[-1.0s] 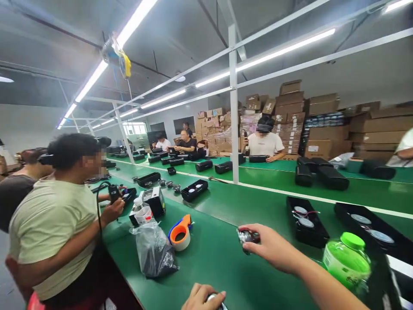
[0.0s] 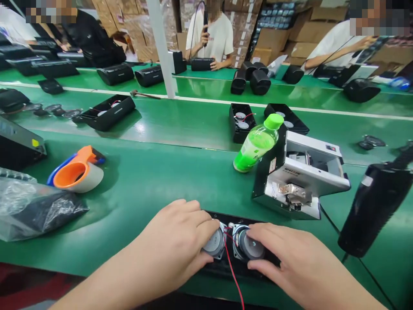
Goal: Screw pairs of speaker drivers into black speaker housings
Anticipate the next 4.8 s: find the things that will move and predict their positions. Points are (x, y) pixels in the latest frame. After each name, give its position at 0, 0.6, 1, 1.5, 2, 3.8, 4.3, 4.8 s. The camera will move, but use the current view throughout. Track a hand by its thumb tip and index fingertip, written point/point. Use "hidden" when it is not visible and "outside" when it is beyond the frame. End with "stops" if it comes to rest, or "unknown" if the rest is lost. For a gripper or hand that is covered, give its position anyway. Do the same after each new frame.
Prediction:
round speaker driver with silver magnet: (249, 243) (242, 241) (241, 242) (240, 242) (246, 242) stops
black electric screwdriver: (373, 208) (373, 208) (373, 208) (373, 208) (372, 203) hidden hidden (338, 197)
left hand: (209, 257)/(219, 232) (199, 258)/(208, 231) (198, 243)/(212, 230) (199, 242)/(211, 231) (213, 239)/(225, 223) (245, 258)/(245, 239) (245, 261)/(246, 238) (246, 263)/(246, 239)
right hand: (256, 260)/(248, 242) (250, 262)/(246, 248) (254, 258)/(244, 251) (252, 258)/(242, 250) (357, 215)/(407, 202) unknown

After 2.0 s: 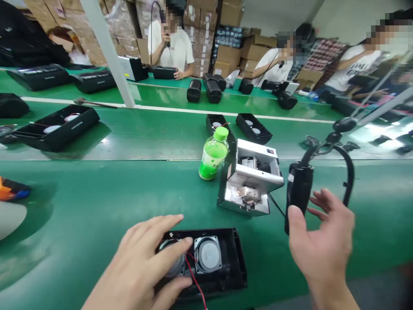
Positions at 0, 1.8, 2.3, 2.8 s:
black electric screwdriver: (298, 195) hidden hidden (266, 214)
left hand: (175, 263)/(187, 241) (213, 272)/(212, 251) (213, 274)/(213, 249) (214, 276)/(213, 250)

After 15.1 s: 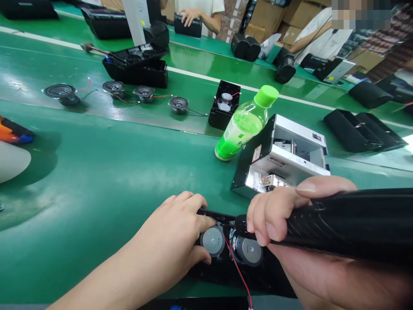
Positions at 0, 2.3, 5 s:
black electric screwdriver: (332, 224) outside (246, 220)
left hand: (207, 259)/(215, 230) (211, 258)/(211, 230) (211, 294)/(201, 197)

